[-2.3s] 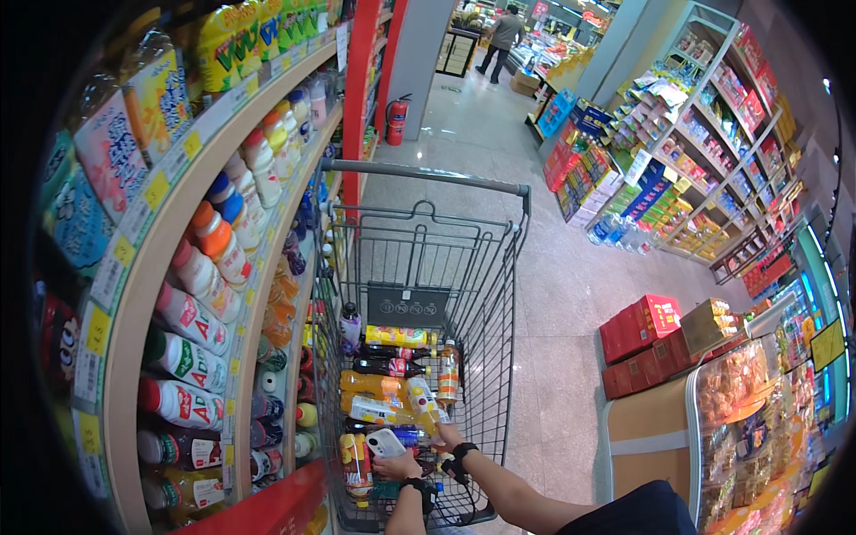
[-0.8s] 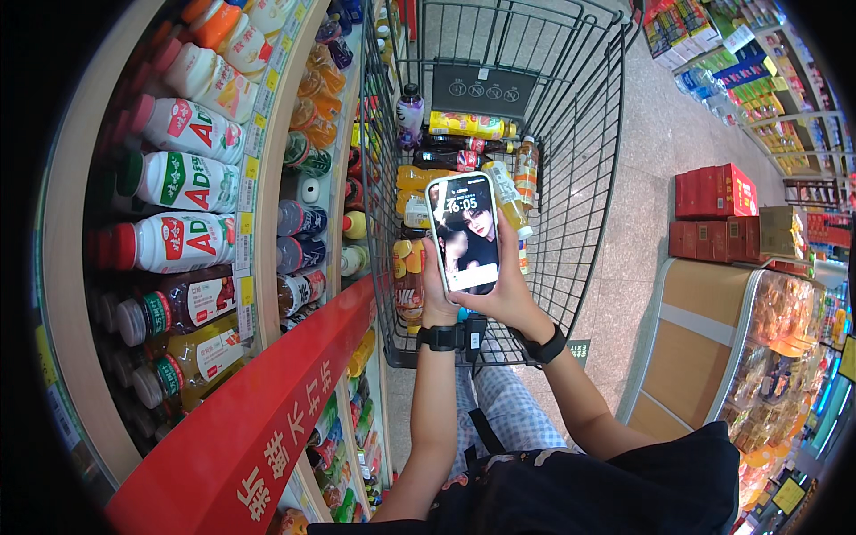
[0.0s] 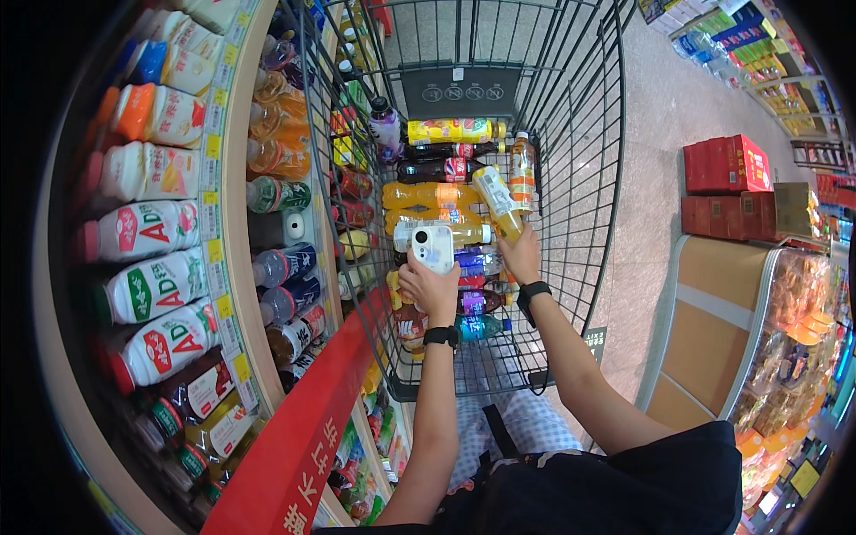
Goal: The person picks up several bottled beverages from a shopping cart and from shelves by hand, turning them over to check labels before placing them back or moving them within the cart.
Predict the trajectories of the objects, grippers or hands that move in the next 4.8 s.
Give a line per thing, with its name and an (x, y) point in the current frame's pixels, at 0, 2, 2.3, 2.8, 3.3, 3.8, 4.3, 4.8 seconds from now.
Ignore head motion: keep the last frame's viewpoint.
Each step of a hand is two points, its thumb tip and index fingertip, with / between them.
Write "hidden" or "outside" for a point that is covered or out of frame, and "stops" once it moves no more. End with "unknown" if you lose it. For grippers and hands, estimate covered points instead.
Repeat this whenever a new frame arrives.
white smartphone: (432, 254) (460, 242) stops
juice bottle with white cap and white label: (499, 203) (496, 363) (494, 413) outside outside outside outside outside
left hand: (454, 266)/(410, 251) (504, 405)/(490, 375) (480, 453)/(491, 416) outside outside outside outside outside
right hand: (502, 240)/(526, 221) (507, 368)/(500, 329) (520, 380)/(497, 342) outside unknown

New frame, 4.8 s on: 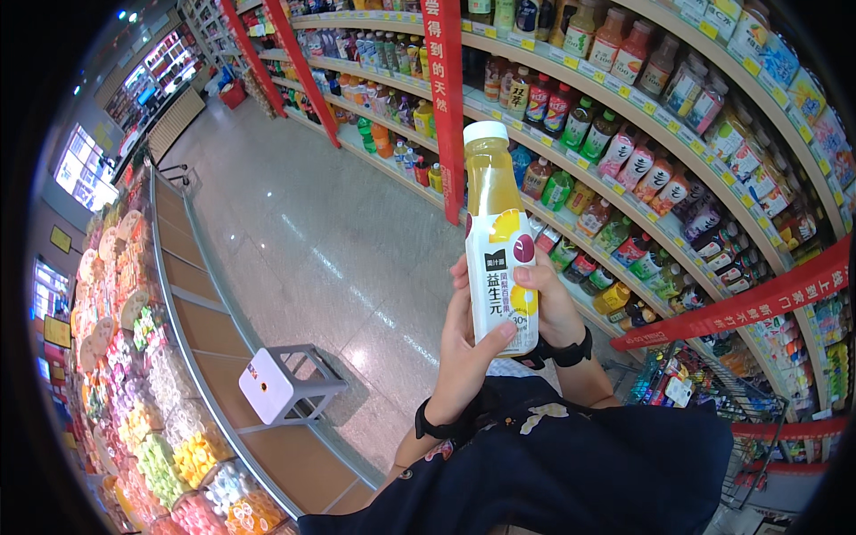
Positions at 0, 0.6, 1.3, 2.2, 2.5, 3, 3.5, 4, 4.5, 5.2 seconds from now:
juice bottle with white cap and white label: (499, 243) (453, 218) (366, 132) (217, 167) (194, 164) (196, 152) (227, 109) (252, 89) (290, 66) hidden
left hand: (514, 321)/(487, 277) (436, 276)/(456, 261) (347, 173)/(372, 171) (206, 188)/(222, 187) (190, 175)/(192, 170) (195, 148)/(197, 146) (224, 108)/(226, 105) (249, 85)/(249, 82) (289, 67)/(289, 65) (327, 62)/(330, 62)
right hand: (518, 267)/(477, 235) (468, 230)/(435, 226) (358, 154)/(359, 142) (206, 180)/(215, 168) (191, 178)/(197, 164) (198, 163)/(202, 150) (228, 118)/(233, 108) (253, 97)/(261, 92) (288, 65)/(292, 68) (328, 61)/(335, 67)

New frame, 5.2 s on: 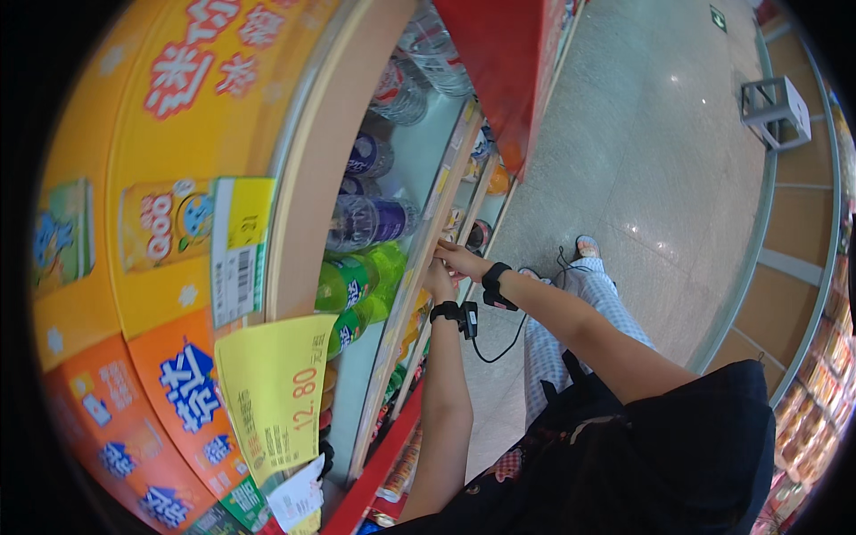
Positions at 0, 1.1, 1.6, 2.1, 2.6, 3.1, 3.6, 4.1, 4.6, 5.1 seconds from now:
left hand: (435, 253)/(428, 251) (656, 113)/(654, 117) (742, 54)/(743, 62) unknown
right hand: (426, 256)/(431, 243) (685, 123)/(672, 126) (746, 136)/(740, 136) (786, 120)/(781, 125) unknown

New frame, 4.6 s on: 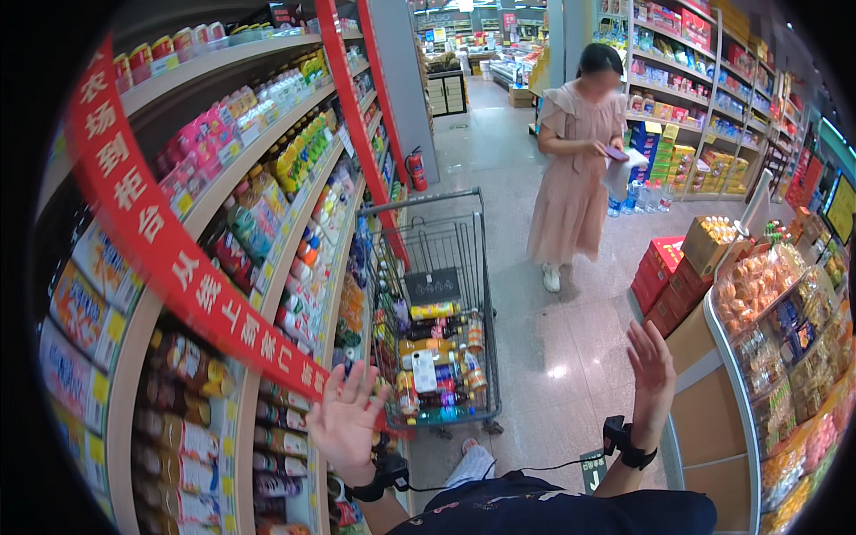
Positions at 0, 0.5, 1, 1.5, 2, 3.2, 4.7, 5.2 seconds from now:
yellow grapefruit tea bottle with yellow cap: (433, 310) (433, 310) (433, 310) (433, 310) (447, 312) (457, 328) (450, 366) (457, 478)
left hand: (318, 404)/(338, 368) (333, 274)/(343, 258) (367, 220)/(377, 216) (413, 259)/(416, 269) (422, 307)/(427, 312) (441, 324)/(430, 332) (435, 405)/(441, 409) (471, 520)/(443, 528)
right hand: (673, 353)/(648, 324) (552, 238)/(518, 227) (506, 207)/(483, 204) (470, 264)/(460, 274) (464, 308)/(474, 312) (482, 321)/(485, 327) (459, 340)/(458, 332) (451, 420)/(451, 414)

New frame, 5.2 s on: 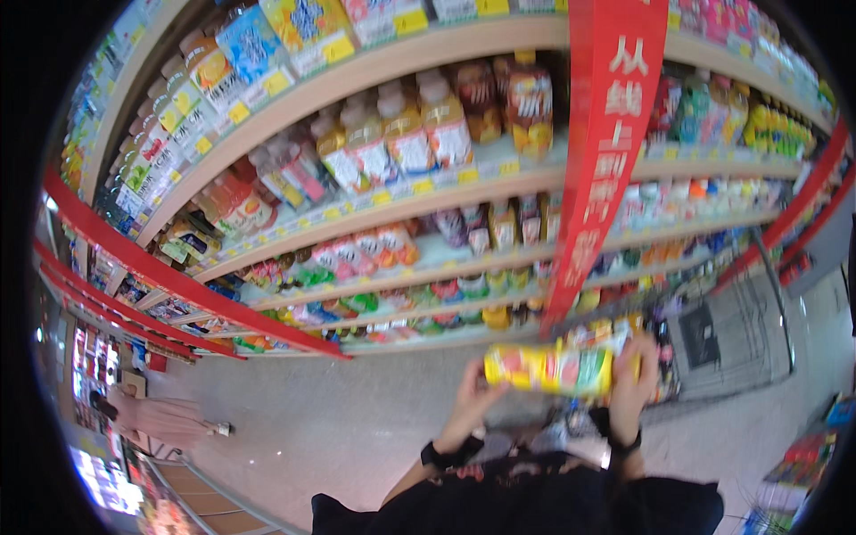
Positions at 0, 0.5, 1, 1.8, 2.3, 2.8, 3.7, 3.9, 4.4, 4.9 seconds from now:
yellow grapefruit tea bottle with yellow cap: (558, 369) (351, 448) outside outside outside (201, 519) (165, 446) (164, 441) (156, 428) (151, 405)
left hand: (504, 384)/(492, 356) (332, 485)/(293, 448) outside outside outside (206, 520)/(200, 513) (171, 459)/(169, 451) (171, 458)/(172, 452) (152, 439)/(156, 438) (148, 415)/(153, 412)
right hand: (621, 355)/(627, 355) (396, 396)/(397, 384) outside unknown

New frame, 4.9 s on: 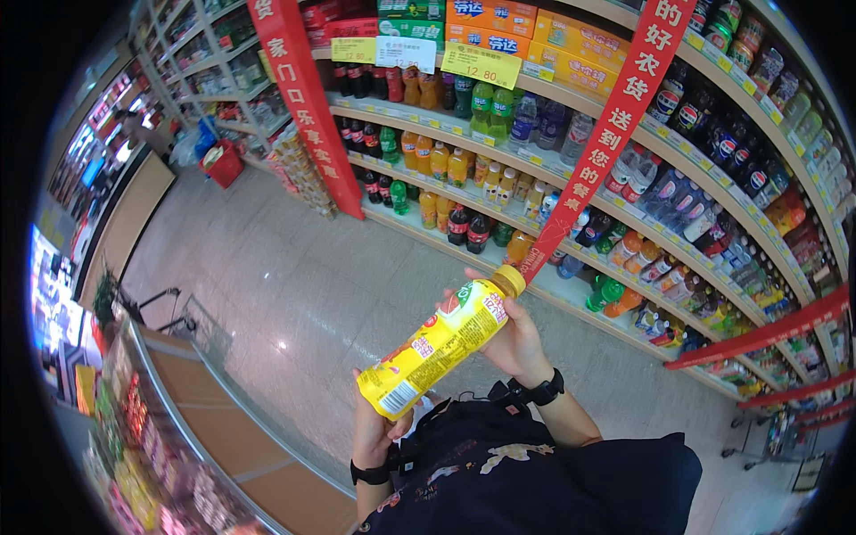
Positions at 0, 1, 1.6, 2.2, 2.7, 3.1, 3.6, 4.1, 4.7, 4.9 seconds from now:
yellow grapefruit tea bottle with yellow cap: (440, 344) (385, 196) (413, 142) (435, 141) (393, 128) (360, 155) (330, 178) (335, 193) (349, 200) (355, 197)
left hand: (348, 373)/(407, 369) (378, 214)/(390, 170) (410, 135)/(408, 88) (392, 144)/(417, 131) (364, 157)/(386, 148) (334, 179)/(352, 161) (301, 199)/(323, 181) (205, 125)/(221, 118) (220, 201)/(224, 231) (268, 222)/(285, 232)
right hand: (513, 295)/(465, 277) (394, 194)/(393, 187) (441, 146)/(429, 148) (494, 143)/(504, 137) (412, 107)/(448, 100) (362, 140)/(396, 140) (338, 163)/(366, 162) (342, 176)/(364, 175) (357, 186)/(379, 187) (359, 182)/(396, 184)

